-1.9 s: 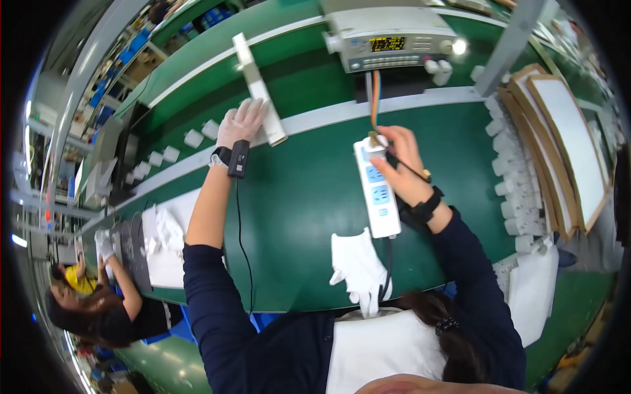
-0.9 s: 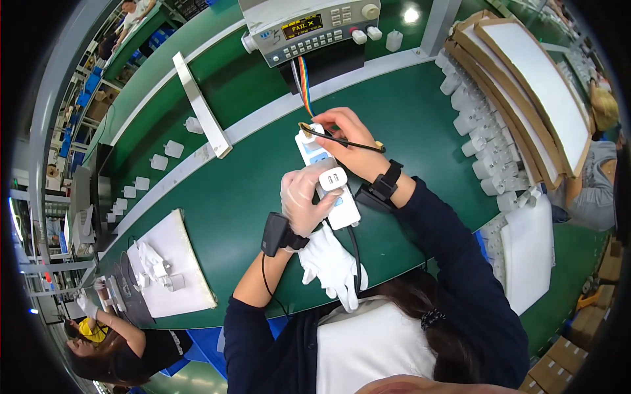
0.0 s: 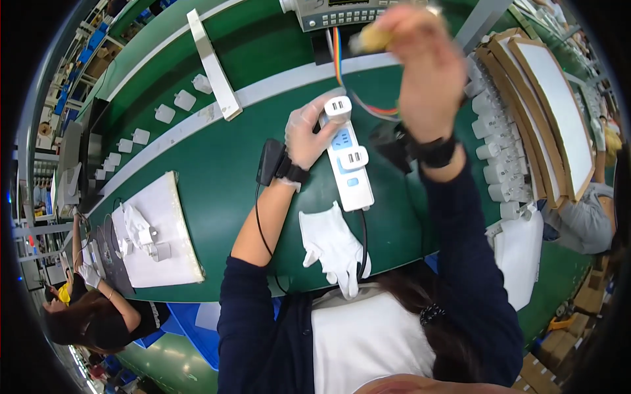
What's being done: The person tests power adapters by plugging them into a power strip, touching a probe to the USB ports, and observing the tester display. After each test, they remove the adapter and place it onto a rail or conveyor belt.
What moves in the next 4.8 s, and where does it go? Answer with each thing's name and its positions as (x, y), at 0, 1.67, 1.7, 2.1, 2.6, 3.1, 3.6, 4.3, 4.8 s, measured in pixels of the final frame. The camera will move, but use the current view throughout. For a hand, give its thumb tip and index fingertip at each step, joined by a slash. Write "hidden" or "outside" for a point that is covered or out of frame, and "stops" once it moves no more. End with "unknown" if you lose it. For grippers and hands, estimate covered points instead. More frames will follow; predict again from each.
test probe with yellow tip and black cable: (373, 38) (353, 158) (355, 156) (353, 155) (348, 157) (345, 157) (350, 154) (356, 156) (358, 152)
white USB power adapter: hidden (210, 78) (220, 77) (327, 103) (337, 109) stops
left hand: (341, 122)/(336, 97) (214, 91)/(213, 76) (226, 90)/(222, 73) (332, 118)/(328, 97) (360, 73)/(359, 60) (364, 42)/(357, 36) (341, 162)/(343, 136) (353, 176)/(354, 145) (352, 175)/(354, 145)
right hand: (382, 39)/(374, 29) (361, 169)/(348, 150) (360, 168)/(347, 148) (360, 169)/(347, 150) (355, 168)/(343, 150) (354, 170)/(339, 154) (353, 166)/(342, 151) (356, 167)/(345, 152) (358, 160)/(350, 147)

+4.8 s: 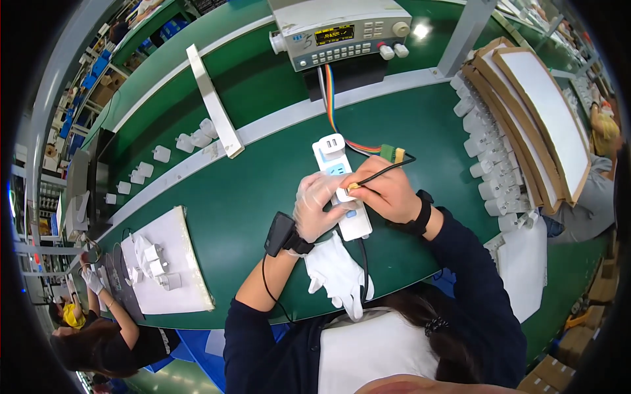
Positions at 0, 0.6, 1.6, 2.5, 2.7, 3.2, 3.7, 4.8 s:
test probe with yellow tip and black cable: (353, 186) (338, 128) (354, 125) (329, 138) (329, 137) (356, 177) (357, 188) (349, 189)
white USB power adapter: (347, 193) (351, 197) (273, 91) stops
white USB power adapter: (331, 146) (331, 146) (331, 146) (331, 146) (331, 146) (320, 137) (291, 94) (291, 94)
left hand: (351, 207)/(350, 179) (351, 210)/(355, 184) (215, 128)/(214, 126) (345, 206)/(356, 176) (331, 177)/(328, 145) (331, 155)/(324, 125) (243, 106)/(244, 88) (327, 146)/(323, 115)
right hand: (354, 194)/(346, 182) (342, 136)/(336, 135) (354, 133)/(346, 128) (332, 147)/(326, 141) (333, 142)/(328, 139) (356, 193)/(352, 189) (355, 197)/(348, 190) (347, 197)/(340, 188)

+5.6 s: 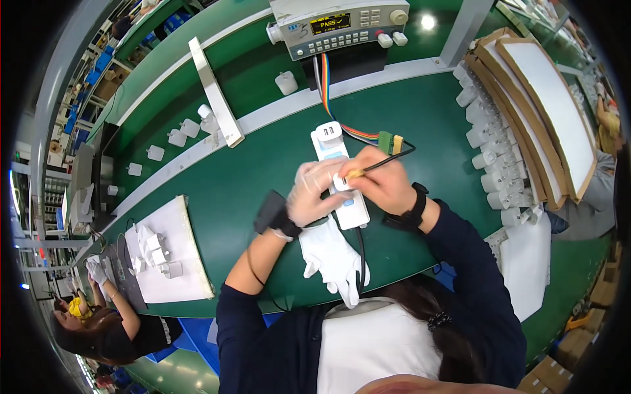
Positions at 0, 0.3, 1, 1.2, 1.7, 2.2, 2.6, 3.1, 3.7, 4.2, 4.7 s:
test probe with yellow tip and black cable: (354, 174) (337, 114) (337, 123) (330, 121) (328, 117) (328, 122) (352, 112) (354, 175) (354, 173) (348, 173) (348, 175)
white USB power adapter: (343, 182) (301, 149) (269, 87) (269, 87) (269, 87) (269, 87) (269, 87) (269, 87) (269, 87) hidden hidden
white USB power adapter: (328, 133) (328, 133) (328, 133) (328, 133) (328, 133) (328, 133) (328, 133) (257, 79) (266, 83) stops
white USB power adapter: hidden hidden hidden (186, 128) (337, 172) (345, 182) stops
white USB power adapter: hidden hidden hidden hidden hidden hidden hidden hidden hidden (200, 118) (328, 128)
left hand: (344, 194)/(350, 163) (324, 174)/(318, 138) (202, 115)/(202, 98) (186, 135)/(184, 123) (341, 189)/(339, 162) (326, 147)/(319, 121) (335, 148)/(333, 130) (251, 82)/(245, 64) (208, 130)/(210, 114) (203, 116)/(204, 104) (340, 144)/(335, 117)
right hand: (349, 181)/(342, 173) (338, 125)/(334, 123) (336, 131)/(335, 130) (331, 130)/(330, 127) (329, 127)/(327, 124) (328, 134)/(326, 127) (348, 128)/(340, 126) (353, 184)/(350, 178) (351, 182)/(346, 176) (346, 183)/(342, 177) (346, 185)/(342, 176)

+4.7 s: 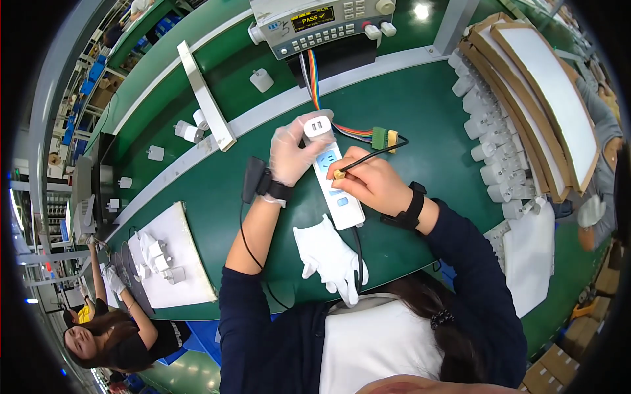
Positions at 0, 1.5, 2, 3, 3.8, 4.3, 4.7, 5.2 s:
test probe with yellow tip and black cable: (339, 174) (324, 123) (321, 122) (318, 116) (327, 119) (349, 161) (349, 175) (346, 176)
white USB power adapter: (317, 127) (315, 135) (315, 135) (315, 135) (322, 130) (323, 130) (256, 91) (266, 85)
white USB power adapter: hidden hidden (197, 144) (340, 178) (335, 182) stops
left hand: (331, 142)/(324, 115) (201, 122)/(202, 111) (197, 138)/(189, 123) (340, 191)/(340, 165) (325, 141)/(320, 120) (324, 142)/(319, 116) (256, 89)/(249, 73) (191, 122)/(188, 114)
right hand: (338, 185)/(334, 176) (323, 131)/(324, 129) (321, 129)/(319, 127) (318, 128)/(315, 126) (324, 129)/(320, 124) (347, 172)/(343, 170) (346, 183)/(340, 176) (344, 185)/(337, 177)

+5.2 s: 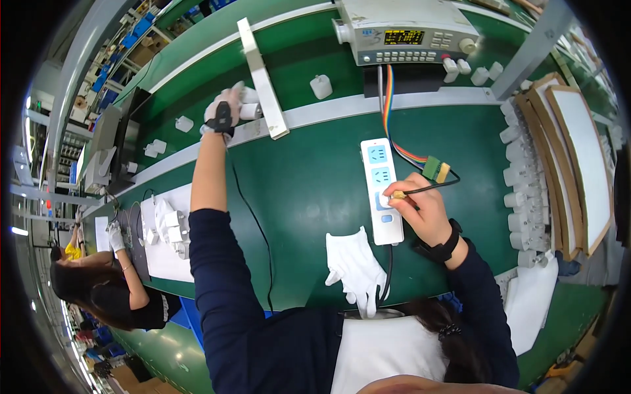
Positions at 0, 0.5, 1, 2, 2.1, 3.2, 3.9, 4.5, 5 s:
test probe with yellow tip and black cable: (397, 195) (397, 191) (391, 192) (386, 136) (387, 137) (382, 133) (410, 123) (397, 191) (399, 194)
white USB power adapter: (386, 200) (386, 200) (386, 200) (308, 80) (307, 81) (364, 83) stops
white USB power adapter: hidden (294, 111) (381, 145) (378, 148) (378, 148) (378, 148) (386, 146) (317, 84) (353, 88)
white USB power adapter: hidden (249, 84) (249, 84) (249, 84) (249, 84) (389, 198) stops
left hand: (241, 99)/(239, 89) (295, 118)/(300, 102) (377, 156)/(378, 132) (311, 83)/(306, 63) (310, 83)/(304, 66) (379, 206)/(386, 182) (376, 160)/(375, 137) (310, 85)/(303, 66) (260, 107)/(259, 96)
right hand: (393, 202)/(388, 194) (393, 198)/(389, 188) (388, 202)/(383, 191) (384, 143)/(386, 142) (383, 144)/(385, 142) (380, 142)/(377, 138) (398, 138)/(393, 134) (391, 199)/(388, 192) (394, 201)/(391, 193)

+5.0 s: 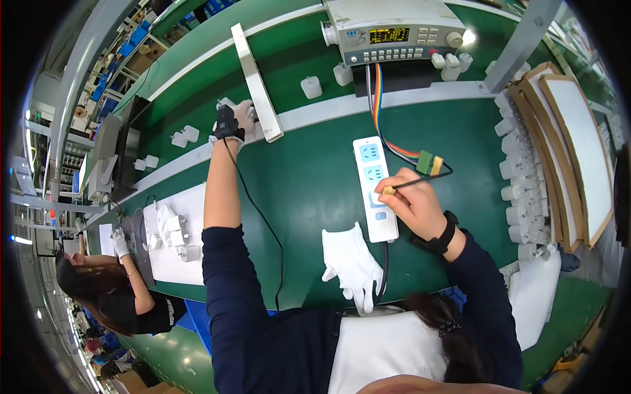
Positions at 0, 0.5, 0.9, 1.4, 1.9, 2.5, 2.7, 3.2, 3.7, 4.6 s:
test probe with yellow tip and black cable: (388, 190) (380, 183) (376, 184) (379, 182) (383, 190) (370, 130) (377, 134) (371, 133) (367, 130) (392, 171)
white USB power adapter: (379, 198) (379, 198) (379, 198) (379, 198) (376, 197) (301, 84) (324, 87) stops
white USB power adapter: (250, 113) (223, 114) (352, 202) (362, 136) (365, 146) (365, 146) (365, 146) (365, 146) (365, 146) (367, 140)
white USB power adapter: (225, 103) (225, 103) (225, 103) (225, 103) (225, 103) (225, 103) (225, 103) (253, 101) (378, 192) (379, 193)
left hand: (251, 112)/(250, 102) (224, 121)/(215, 102) (351, 206)/(342, 172) (366, 147)/(361, 119) (368, 206)/(375, 175) (305, 90)/(302, 71) (290, 85)/(290, 67) (265, 110)/(261, 96) (374, 199)/(372, 177) (372, 155)/(369, 129)
right hand: (384, 197)/(380, 189) (376, 191)/(374, 185) (375, 193)/(371, 186) (377, 193)/(373, 186) (382, 195)/(376, 187) (367, 141)/(372, 140) (373, 141)/(378, 143) (373, 143)/(373, 140) (365, 139)/(362, 134) (385, 177)/(381, 172)

